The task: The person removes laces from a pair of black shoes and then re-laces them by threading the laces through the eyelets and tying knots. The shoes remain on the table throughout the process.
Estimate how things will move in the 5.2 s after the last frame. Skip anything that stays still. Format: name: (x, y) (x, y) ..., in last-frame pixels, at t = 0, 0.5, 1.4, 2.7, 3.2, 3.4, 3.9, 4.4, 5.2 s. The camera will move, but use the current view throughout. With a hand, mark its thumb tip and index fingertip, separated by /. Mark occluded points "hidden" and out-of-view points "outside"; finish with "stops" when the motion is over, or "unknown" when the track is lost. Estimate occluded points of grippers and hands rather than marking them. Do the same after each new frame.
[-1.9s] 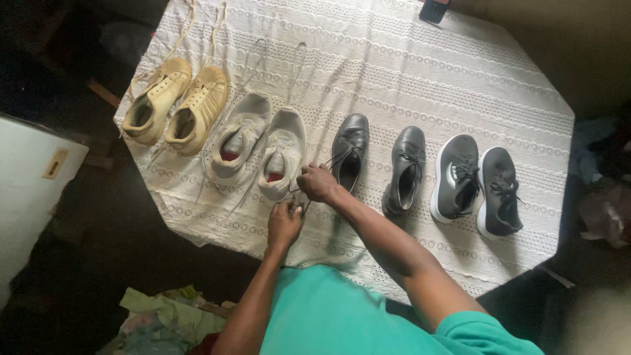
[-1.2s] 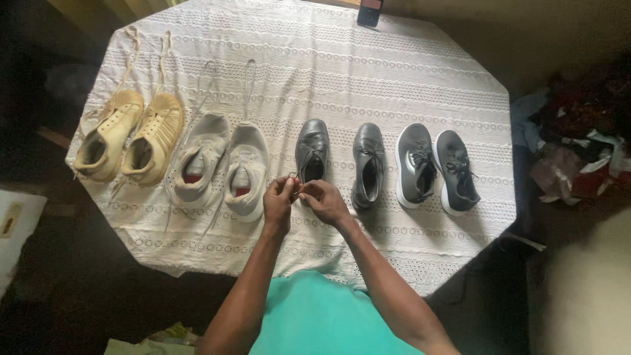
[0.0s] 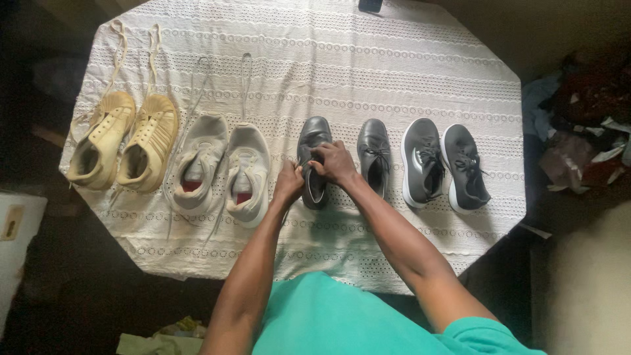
black dress shoe lace: (309, 163) (309, 160) (310, 159) (318, 155) (322, 154) (322, 154) (324, 152) (324, 154) (327, 159)
left hand: (299, 166)/(295, 168) (298, 166)/(294, 167) (302, 152)/(308, 153) (319, 161)/(320, 159) (320, 153)/(320, 150) (321, 152)/(322, 150) (326, 154)/(324, 152) (321, 155)/(322, 152) (311, 151)/(314, 150)
right hand: (308, 165)/(312, 151) (311, 167)/(314, 151) (312, 170)/(309, 166) (322, 155)/(325, 156) (326, 159)/(332, 151) (328, 157)/(332, 152) (329, 154)/(333, 151) (330, 155)/(331, 153) (360, 169)/(355, 172)

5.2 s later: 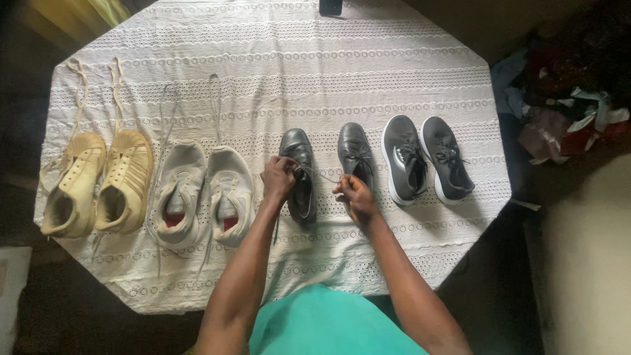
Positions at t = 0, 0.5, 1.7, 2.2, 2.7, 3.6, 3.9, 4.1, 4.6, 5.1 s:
black dress shoe lace: (310, 172) (305, 187) (303, 170) (301, 173) (298, 171) (293, 162) (300, 161) stops
left hand: (293, 166)/(295, 164) (314, 209)/(315, 198) (298, 165)/(292, 159) (285, 179)/(283, 176) (268, 176)/(265, 174) (253, 116)/(260, 117) (290, 157)/(286, 172) (301, 162)/(297, 168) (299, 166)/(298, 164) (299, 164)/(299, 164)
right hand: (343, 178)/(338, 181) (322, 191)/(316, 201) (314, 173)/(313, 176) (321, 173)/(319, 178) (321, 171)/(328, 176) (316, 113)/(314, 110) (317, 151)/(325, 157) (313, 161)/(319, 174) (307, 163)/(310, 162) (303, 169)/(302, 165)

